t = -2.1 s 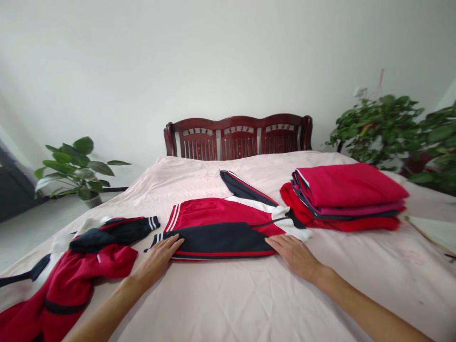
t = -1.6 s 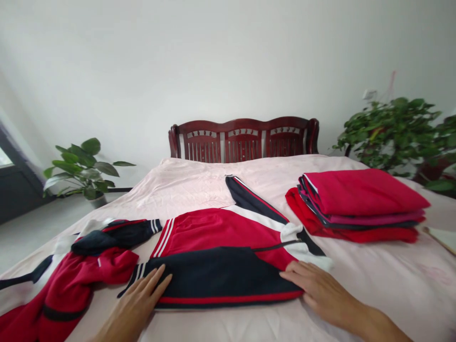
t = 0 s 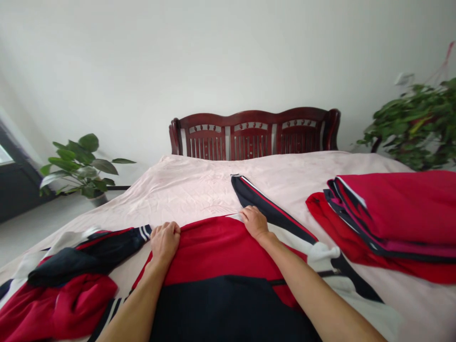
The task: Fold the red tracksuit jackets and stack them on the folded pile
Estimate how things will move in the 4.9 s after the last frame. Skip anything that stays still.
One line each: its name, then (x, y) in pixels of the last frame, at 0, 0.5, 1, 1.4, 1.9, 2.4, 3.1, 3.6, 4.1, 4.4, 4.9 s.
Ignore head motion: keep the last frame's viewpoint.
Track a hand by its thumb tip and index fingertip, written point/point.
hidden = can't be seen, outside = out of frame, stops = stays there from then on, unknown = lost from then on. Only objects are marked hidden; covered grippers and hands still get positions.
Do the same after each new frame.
red, navy and white tracksuit jacket: (224, 279) (224, 280) (225, 280) (225, 281) (225, 280) (228, 279) (229, 276) (225, 277) (227, 278) (225, 280) (221, 292)
left hand: (175, 231)/(178, 232) (174, 231)/(179, 231) (180, 227)/(183, 223) (203, 238)/(200, 224) (202, 238)/(199, 223) (203, 237)/(200, 222) (203, 237)/(201, 222) (167, 220)/(173, 213) (166, 222)/(159, 217) (161, 221)/(140, 213) (139, 213)/(101, 189)
right hand: (241, 213)/(240, 215) (236, 213)/(236, 216) (231, 215)/(230, 214) (228, 219)/(227, 210) (251, 207)/(253, 202) (263, 204)/(266, 201) (244, 204)/(242, 212) (218, 224)/(212, 214) (277, 233)/(264, 232) (282, 240)/(271, 239) (278, 249)/(275, 251)

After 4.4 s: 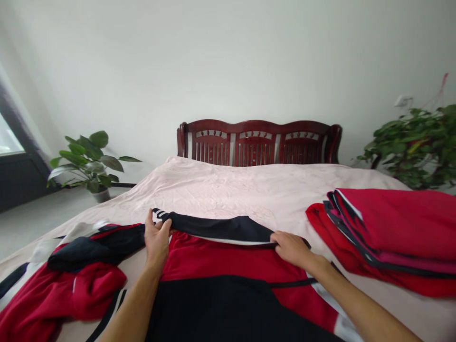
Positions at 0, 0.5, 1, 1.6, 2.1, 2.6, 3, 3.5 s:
red, navy and white tracksuit jacket: (228, 279) (228, 286) (227, 282) (227, 282) (226, 288) (235, 290) stops
left hand: (171, 219)/(151, 210) (165, 208)/(131, 185) (196, 216)/(194, 203) (175, 230)/(179, 229) (172, 258)/(181, 254) (244, 301)/(250, 269) (241, 263)/(246, 251) (220, 231)/(220, 229)
right hand: (283, 246)/(272, 245) (280, 253)/(276, 255) (288, 240)/(283, 239) (259, 233)/(254, 234) (270, 235)/(266, 236) (262, 230)/(259, 229) (248, 224)/(246, 226) (253, 311)/(241, 308)

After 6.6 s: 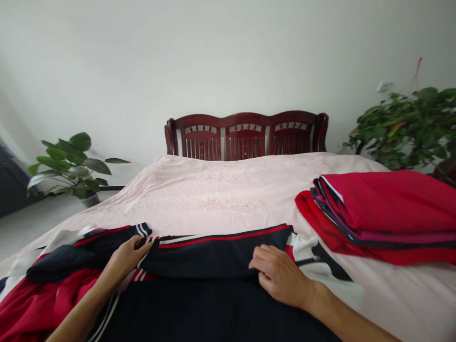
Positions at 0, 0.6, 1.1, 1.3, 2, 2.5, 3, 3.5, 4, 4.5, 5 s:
red, navy and white tracksuit jacket: (222, 283) (223, 287) (223, 287) (223, 288) (221, 287) (221, 291) (220, 292) (221, 292) (224, 291) stops
left hand: (153, 241)/(147, 245) (161, 246)/(163, 235) (175, 258)/(181, 238) (176, 259)/(181, 238) (144, 243)/(147, 253) (146, 274)/(141, 258) (139, 271)/(137, 264) (146, 250)/(146, 254) (168, 274)/(163, 279) (166, 266)/(166, 266) (165, 266)/(166, 267)
right hand: (264, 273)/(252, 274) (270, 278)/(277, 287) (262, 311)/(249, 306) (260, 301)/(249, 301) (259, 275)/(257, 274) (262, 275)/(256, 273) (260, 274)/(256, 274) (260, 271)/(260, 272) (262, 271)/(259, 271) (263, 268)/(259, 269) (268, 260)/(261, 259)

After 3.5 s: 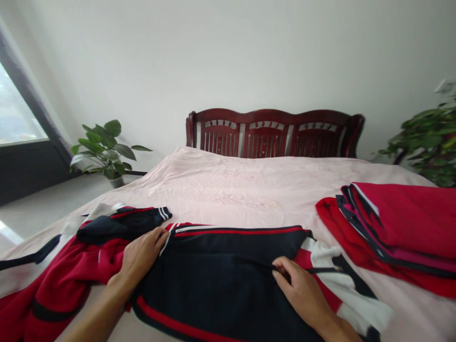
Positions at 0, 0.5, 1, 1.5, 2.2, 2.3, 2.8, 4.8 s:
left hand: (169, 232)/(167, 235) (187, 257)/(182, 260) (185, 250)/(184, 249) (184, 250)/(184, 251) (176, 242)/(177, 237) (175, 242)/(176, 235) (172, 241)/(172, 232) (159, 242)/(159, 230)
right hand: (276, 270)/(274, 271) (277, 270)/(274, 270) (278, 268)/(274, 268) (285, 262)/(277, 259) (278, 268)/(268, 264) stops

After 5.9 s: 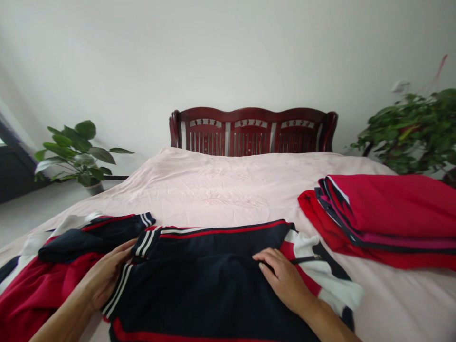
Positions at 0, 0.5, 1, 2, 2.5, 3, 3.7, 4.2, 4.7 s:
left hand: (140, 251)/(141, 237) (148, 254)/(153, 243) unknown

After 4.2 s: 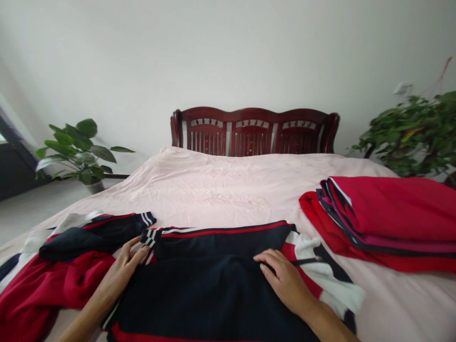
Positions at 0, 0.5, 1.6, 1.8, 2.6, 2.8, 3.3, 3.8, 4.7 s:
red, navy and white tracksuit jacket: (226, 281) (226, 280) (226, 281) (227, 282) (258, 290) (264, 293) (261, 293) stops
left hand: (145, 243)/(143, 236) (144, 242)/(146, 237) (148, 247)/(146, 241) (149, 244)/(147, 239) (247, 237)/(242, 230) (288, 274)/(278, 252) outside/(256, 297) (234, 291)/(237, 278) outside/(257, 308)
right hand: (263, 264)/(254, 262) (263, 264)/(255, 262) (263, 264)/(255, 261) (263, 264)/(255, 262) (263, 265)/(254, 265) (281, 247)/(271, 259) (271, 243)/(262, 252) (269, 259)/(273, 270) (277, 265)/(266, 256)

